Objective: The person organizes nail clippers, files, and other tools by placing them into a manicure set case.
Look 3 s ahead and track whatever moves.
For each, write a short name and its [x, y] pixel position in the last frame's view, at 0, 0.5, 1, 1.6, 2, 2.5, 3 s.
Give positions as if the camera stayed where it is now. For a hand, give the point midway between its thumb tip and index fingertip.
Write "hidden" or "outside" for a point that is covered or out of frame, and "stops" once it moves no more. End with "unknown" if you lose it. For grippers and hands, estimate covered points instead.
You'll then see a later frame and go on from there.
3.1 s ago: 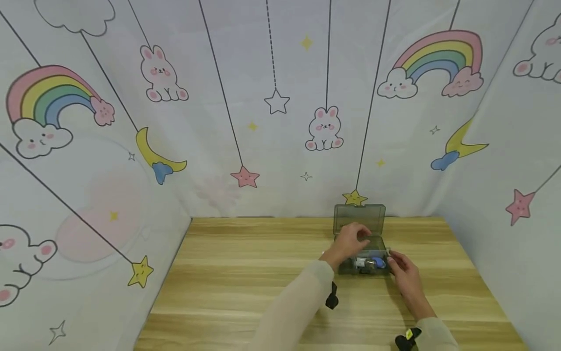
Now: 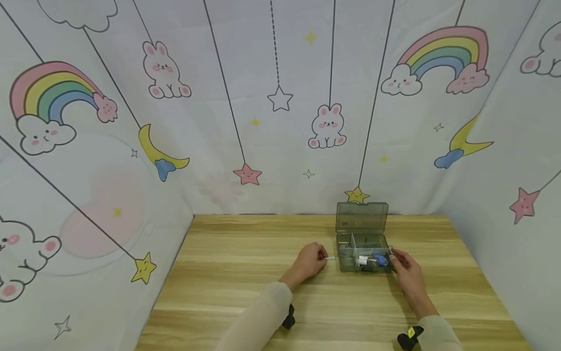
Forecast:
small white stick-shaped manicure tool: [329, 258] [327, 252] [339, 245] [359, 239] [369, 241] [372, 241] hidden
left hand: [320, 257] [319, 252] [331, 245] [350, 239] [360, 240] stops

